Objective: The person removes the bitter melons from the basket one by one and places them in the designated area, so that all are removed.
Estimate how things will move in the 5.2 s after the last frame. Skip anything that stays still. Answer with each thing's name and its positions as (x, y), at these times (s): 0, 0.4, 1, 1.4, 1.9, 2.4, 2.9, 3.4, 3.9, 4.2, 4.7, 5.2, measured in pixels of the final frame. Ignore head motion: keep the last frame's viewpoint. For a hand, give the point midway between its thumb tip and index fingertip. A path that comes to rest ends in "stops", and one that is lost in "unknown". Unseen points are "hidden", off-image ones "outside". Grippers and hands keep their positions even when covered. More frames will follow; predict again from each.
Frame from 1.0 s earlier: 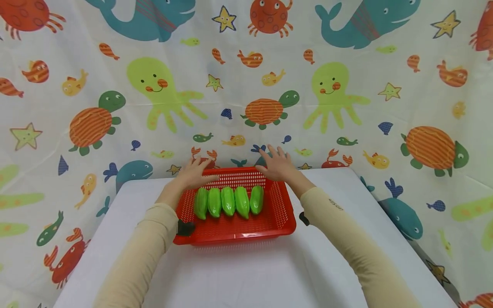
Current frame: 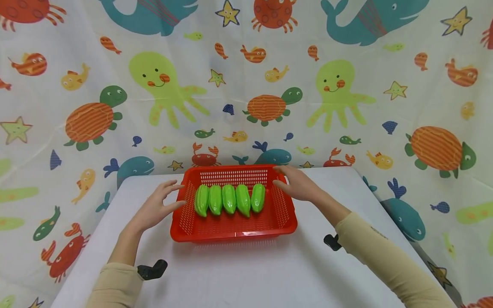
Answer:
left hand: (179, 195) (175, 206) (174, 209) (174, 209) (175, 209) (175, 213) stops
right hand: (270, 177) (265, 180) (245, 174) (225, 171) (214, 170) (200, 167) (197, 178) (197, 188) (194, 194) (195, 198) (194, 200) (192, 203)

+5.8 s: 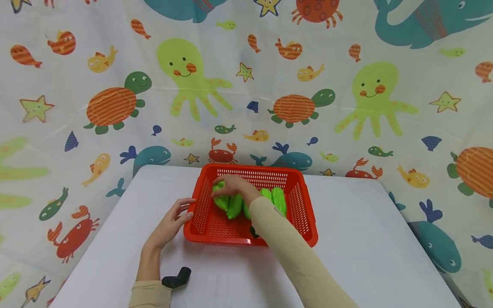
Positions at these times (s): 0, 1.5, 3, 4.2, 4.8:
green bitter melon: (220, 196) (264, 170) (332, 194) (328, 202) (331, 202)
right hand: (207, 191) (251, 160) (321, 187) (315, 195) (316, 195)

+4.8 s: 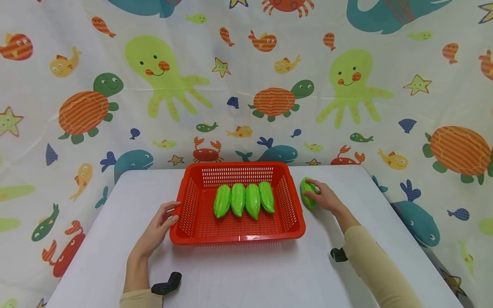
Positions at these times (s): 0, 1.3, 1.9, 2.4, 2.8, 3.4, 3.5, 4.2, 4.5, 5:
right hand: (302, 187) (306, 168) (281, 157) (263, 158) (249, 160) (235, 158) (233, 159) (217, 163) (215, 178) (214, 190)

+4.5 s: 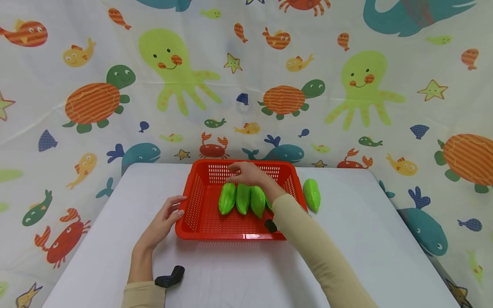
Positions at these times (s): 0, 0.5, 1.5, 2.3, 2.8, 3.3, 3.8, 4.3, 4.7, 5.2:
green bitter melon: (227, 198) (227, 198) (223, 197) (225, 197) (224, 199) (225, 198) (231, 182) (246, 173) (267, 170) (320, 170)
right hand: (222, 175) (220, 186) (215, 192) (213, 199) (213, 201) (211, 200) (219, 181) (235, 170) (258, 168) (315, 164)

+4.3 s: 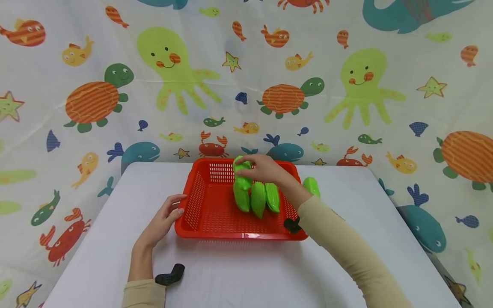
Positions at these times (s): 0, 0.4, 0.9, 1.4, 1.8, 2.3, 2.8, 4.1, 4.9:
green bitter melon: (242, 174) (263, 171) (318, 172) (335, 184) (332, 191) (328, 195) stops
right hand: (231, 171) (254, 169) (313, 166) (329, 180) (326, 187) (321, 191) (321, 190) (326, 185) (319, 161)

